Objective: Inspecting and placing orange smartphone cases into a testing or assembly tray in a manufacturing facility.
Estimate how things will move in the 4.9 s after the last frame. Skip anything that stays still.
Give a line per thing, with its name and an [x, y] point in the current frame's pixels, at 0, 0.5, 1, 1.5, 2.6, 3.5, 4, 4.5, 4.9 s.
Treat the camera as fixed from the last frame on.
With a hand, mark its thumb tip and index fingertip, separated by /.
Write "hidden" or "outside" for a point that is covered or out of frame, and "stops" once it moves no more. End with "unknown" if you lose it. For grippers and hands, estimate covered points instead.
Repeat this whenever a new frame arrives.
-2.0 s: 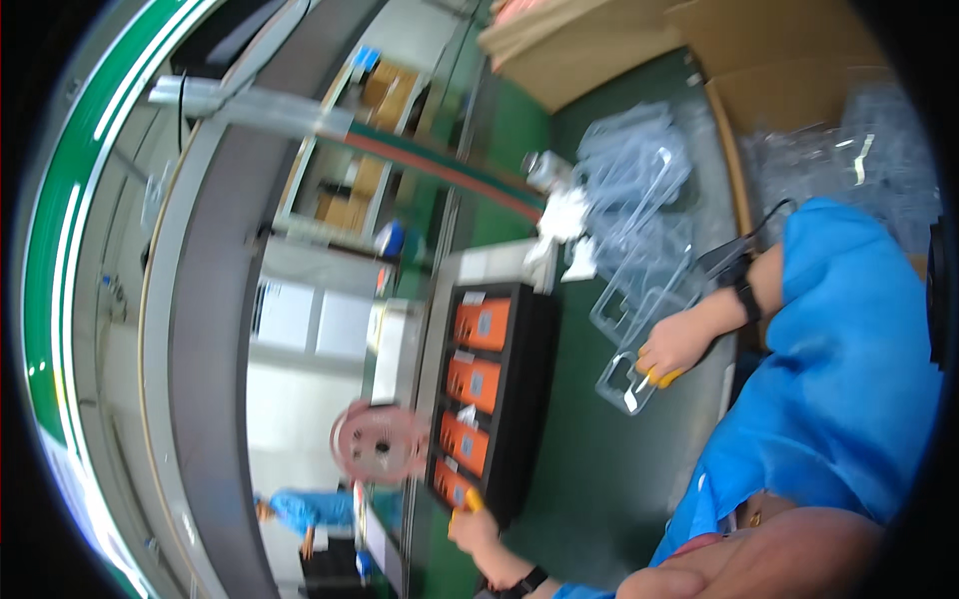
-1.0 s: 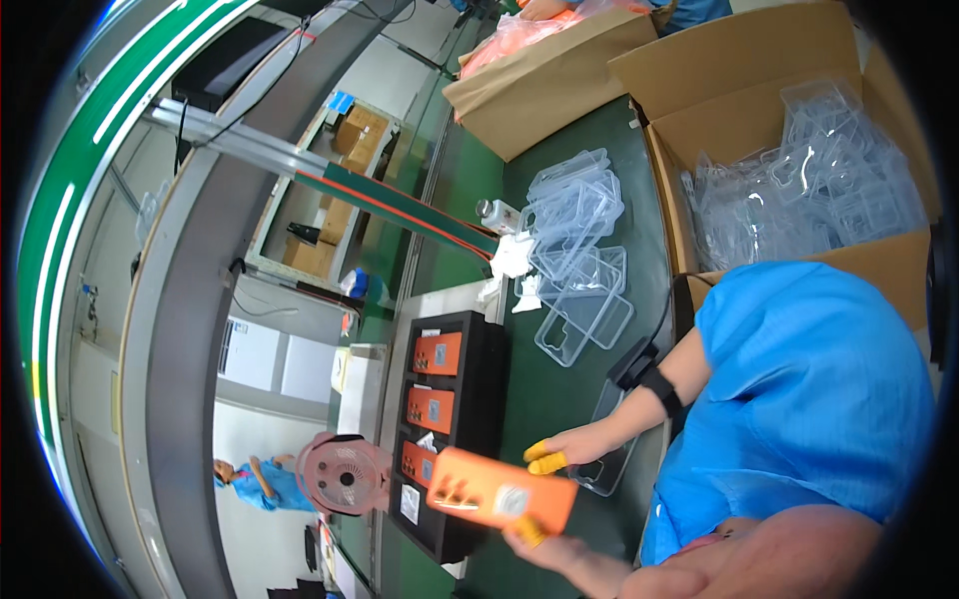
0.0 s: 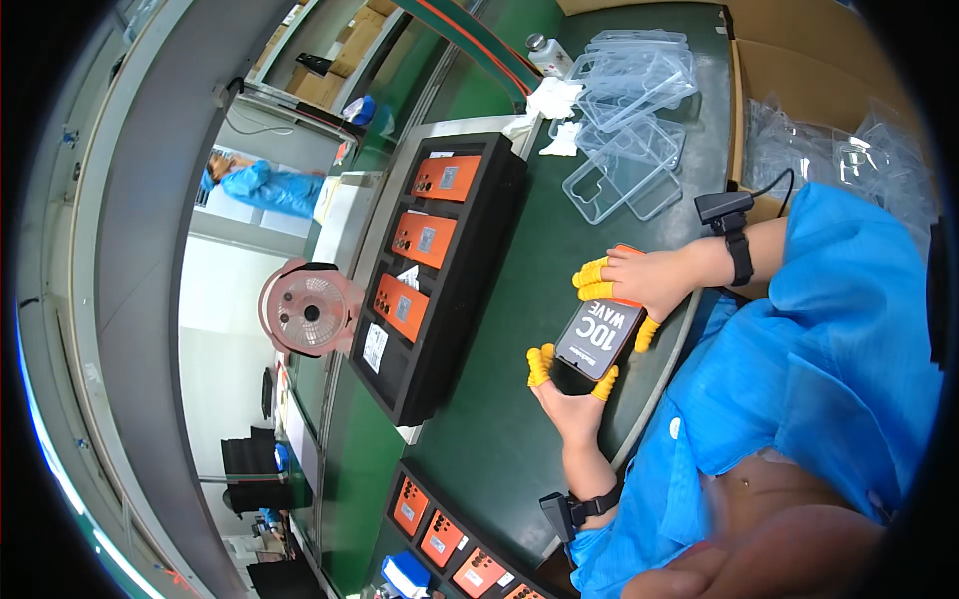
orange smartphone: [602, 326] [612, 329] [586, 339] [565, 341] [374, 350] [373, 328] [381, 350] stops
orange smartphone: [400, 305] [400, 305] [400, 305] [400, 305] [400, 305] [400, 305] [394, 289] [375, 300] [560, 264]
clear phone case: [602, 332] [616, 327] [587, 339] [567, 341] [374, 350] [373, 329] hidden hidden hidden
clear phone case: [602, 183] [602, 183] [602, 183] [602, 183] [605, 179] [616, 270] [624, 225] [635, 311] [630, 324]
left hand: [613, 368]/[539, 349] [610, 371]/[568, 359] [557, 371]/[541, 374] [611, 361]/[605, 345] [363, 374]/[381, 373] [377, 348]/[360, 349] [399, 326]/[385, 333] [353, 323]/[360, 314] [513, 316]/[520, 309]
right hand: [636, 335]/[588, 297] [624, 364]/[582, 294] [592, 329]/[573, 299] [576, 340]/[558, 322] [639, 221]/[620, 188] [606, 249]/[591, 236] [618, 209]/[604, 201] [614, 314]/[600, 307] [559, 269]/[556, 271]

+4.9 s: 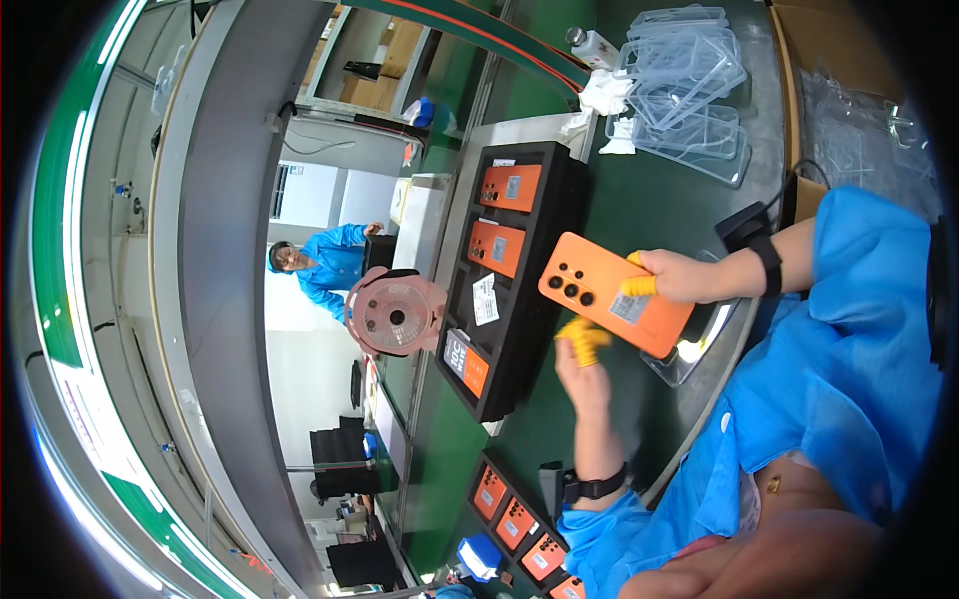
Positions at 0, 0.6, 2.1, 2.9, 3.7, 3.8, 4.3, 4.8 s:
orange smartphone: [614, 295] [637, 276] [647, 355] [648, 355] [621, 369] [615, 376] [421, 358] [473, 315]
clear phone case: [694, 337] [694, 337] [648, 356] [649, 354] [621, 369] [615, 376] [421, 359] [472, 317]
clear phone case: [701, 154] [701, 154] [701, 154] [701, 154] [701, 154] [701, 154] [664, 152] [663, 250]
white paper label: [485, 299] [473, 305] [460, 309] [460, 309] [460, 309] [460, 309] [460, 309] hidden
left hand: [579, 331]/[586, 322] [471, 313]/[467, 315] [675, 404]/[585, 392] [638, 387]/[621, 382] [693, 372]/[653, 349] [681, 362]/[661, 352] [449, 374]/[459, 360] [466, 335]/[455, 355]
right hand: [620, 285]/[619, 285] [661, 307]/[654, 285] [685, 357]/[635, 307] [671, 348]/[656, 309] [641, 378]/[641, 345] [634, 381]/[636, 348] [664, 183]/[652, 159] [689, 242]/[679, 225]

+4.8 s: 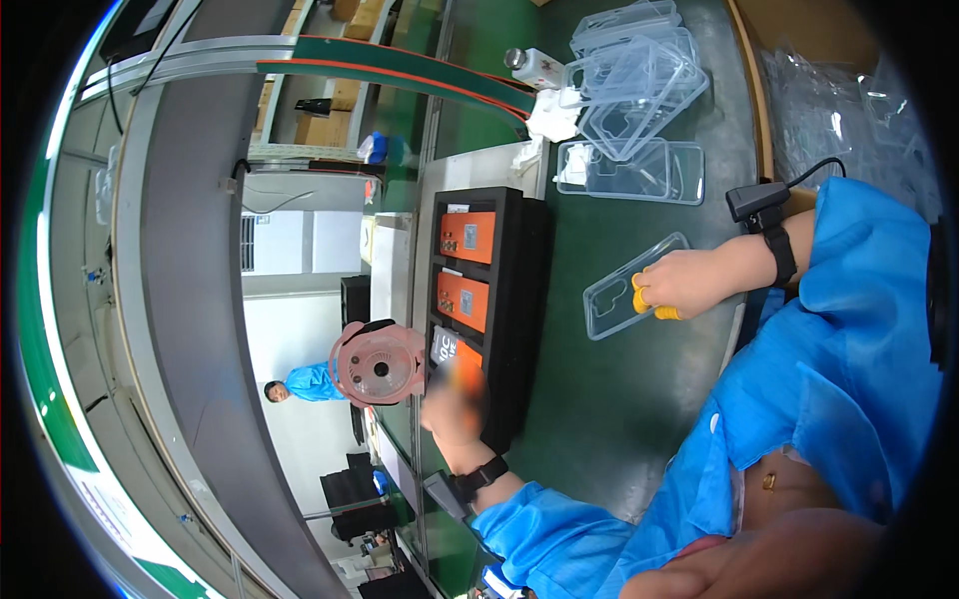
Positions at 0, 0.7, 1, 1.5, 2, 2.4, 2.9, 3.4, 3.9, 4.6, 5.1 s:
orange smartphone: [463, 301] [466, 296] [439, 312] [614, 384] [671, 359] [638, 392] [633, 377] [611, 382] [434, 302] [460, 305] [460, 305]
clear phone case: [635, 286] [648, 341] [670, 382] [670, 382] [654, 388] [640, 392] [633, 376] [610, 383] [437, 295] hidden hidden
clear phone case: [629, 171] [629, 171] [629, 171] [629, 171] [629, 171] [629, 171] [629, 171] [629, 171] [625, 175] [618, 182] [591, 204]
left hand: [453, 379]/[446, 399] [444, 305]/[452, 302] [423, 316]/[429, 307] [617, 405]/[601, 384] [683, 405]/[622, 390] [688, 444]/[596, 414] [630, 410]/[616, 407] [678, 381]/[666, 362] [577, 370]/[569, 357] stops
right hand: [663, 269]/[651, 252] [664, 278]/[650, 257] [672, 310]/[651, 281] [605, 374]/[597, 348] [694, 380]/[634, 349] [677, 401]/[612, 363] [651, 368]/[630, 335] [616, 408]/[612, 373] [427, 302]/[441, 286] [596, 201]/[583, 169] [634, 216]/[632, 205]

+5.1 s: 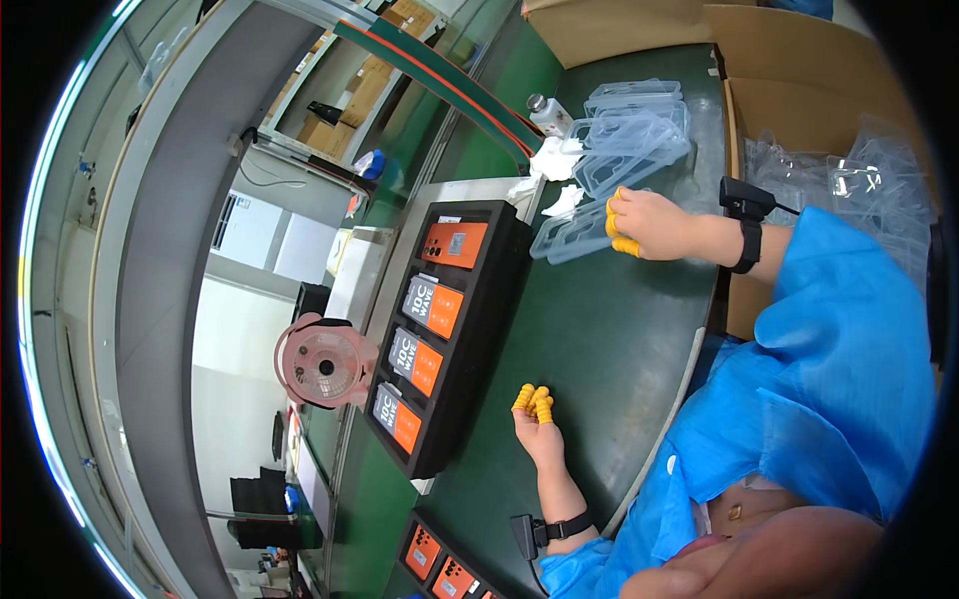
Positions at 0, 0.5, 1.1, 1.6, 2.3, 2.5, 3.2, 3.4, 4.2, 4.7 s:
clear phone case: [581, 231] [604, 137] [626, 144] [612, 184] [612, 178] [615, 179] [613, 172] [618, 173] [626, 306] [630, 322]
small white cloth: [563, 202] [563, 202] [571, 191] [546, 151] [536, 151] [541, 152] [559, 157] stops
left hand: [539, 399]/[530, 386] [571, 310]/[558, 297] [563, 205]/[557, 202] [539, 168]/[529, 164] [523, 166]/[510, 163] [550, 172]/[536, 163] [508, 202]/[496, 196] [517, 208]/[495, 203] [469, 250]/[443, 258] [435, 255]/[432, 249]
right hand: [620, 244]/[620, 234] [643, 174]/[648, 162] [665, 187]/[660, 177] [664, 221]/[661, 212] [662, 216]/[658, 207] [662, 216]/[659, 208] [660, 212]/[662, 204] [663, 215]/[666, 206] [649, 292]/[653, 281] [644, 296]/[652, 285]

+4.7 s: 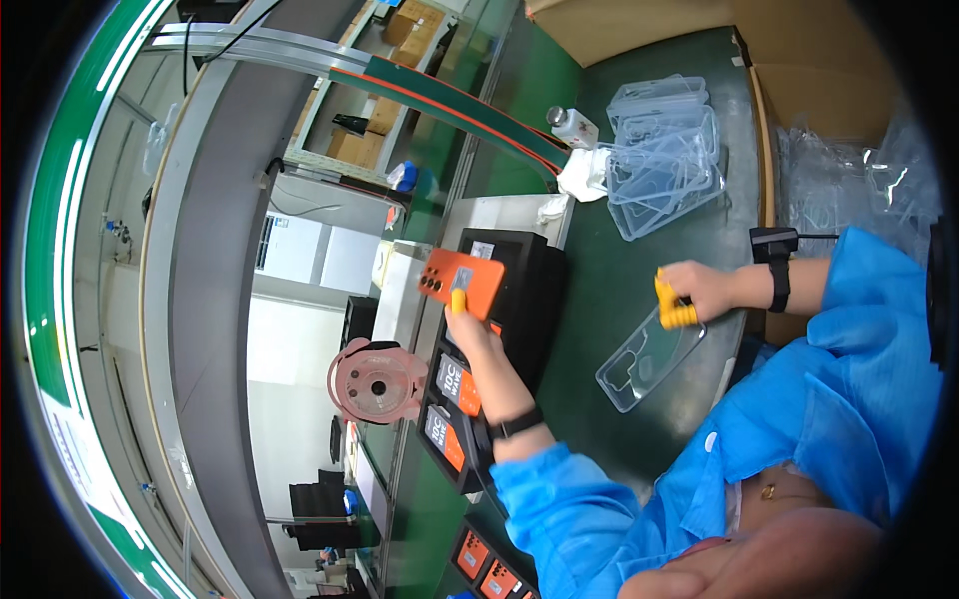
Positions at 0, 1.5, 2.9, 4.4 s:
orange smartphone: [460, 282] [638, 327] [614, 389] [630, 375]
clear phone case: [649, 356] hidden [618, 382] [635, 364]
left hand: [460, 290]/[457, 282] [580, 365]/[579, 351] [599, 446]/[573, 404] [602, 393]/[590, 387]
right hand: [665, 326]/[673, 312] [662, 356]/[631, 300] [644, 402]/[612, 346] [651, 370]/[642, 330]

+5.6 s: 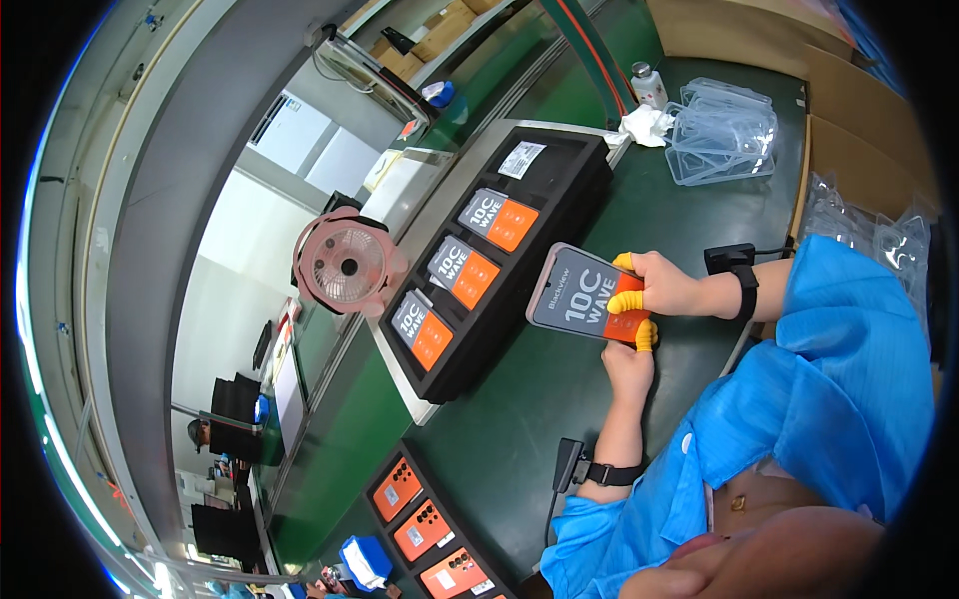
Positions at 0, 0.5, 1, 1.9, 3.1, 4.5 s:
orange smartphone: [590, 297] [569, 296] [528, 165] [538, 162] stops
clear phone case: [590, 297] [568, 296] [527, 165] hidden hidden hidden
pile of clear phone cases: [721, 133] [721, 133] [721, 133] [721, 133] [711, 169] [710, 166]
left hand: [640, 326]/[635, 321] [624, 316]/[623, 316] [611, 312]/[622, 305] [591, 375]/[662, 318] [703, 198]/[655, 193] [636, 263]/[631, 256]
right hand: [612, 309]/[607, 283] [587, 306]/[587, 277] [533, 168]/[541, 153] [648, 358]/[638, 346] [713, 132]/[721, 118] [915, 260]/[925, 233]

